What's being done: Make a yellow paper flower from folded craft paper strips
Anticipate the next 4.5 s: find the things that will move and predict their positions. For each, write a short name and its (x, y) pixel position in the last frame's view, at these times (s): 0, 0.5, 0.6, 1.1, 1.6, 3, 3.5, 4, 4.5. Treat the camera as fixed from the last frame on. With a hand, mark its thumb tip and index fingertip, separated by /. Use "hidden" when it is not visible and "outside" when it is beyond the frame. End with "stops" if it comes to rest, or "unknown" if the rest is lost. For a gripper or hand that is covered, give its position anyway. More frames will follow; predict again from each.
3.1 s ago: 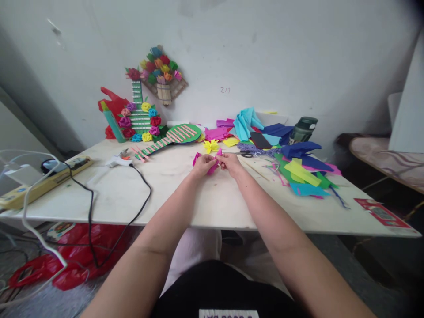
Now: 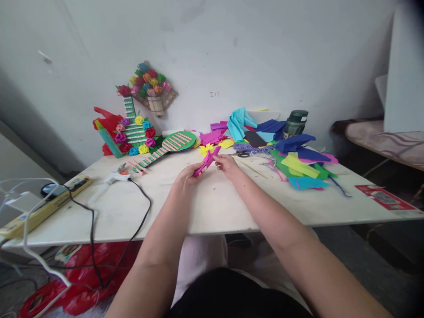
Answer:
folded magenta paper strip: (215, 154) (215, 156) (216, 157) (206, 163) (210, 160) (207, 165) (209, 165) (209, 165) (204, 159)
right hand: (213, 157)/(214, 157) (215, 155)/(215, 156) (215, 155)/(215, 156) (211, 165)/(212, 166) (211, 162)/(211, 162) (207, 165)/(208, 164) (207, 165)/(209, 164) (208, 164)/(209, 164) (208, 159)/(208, 158)

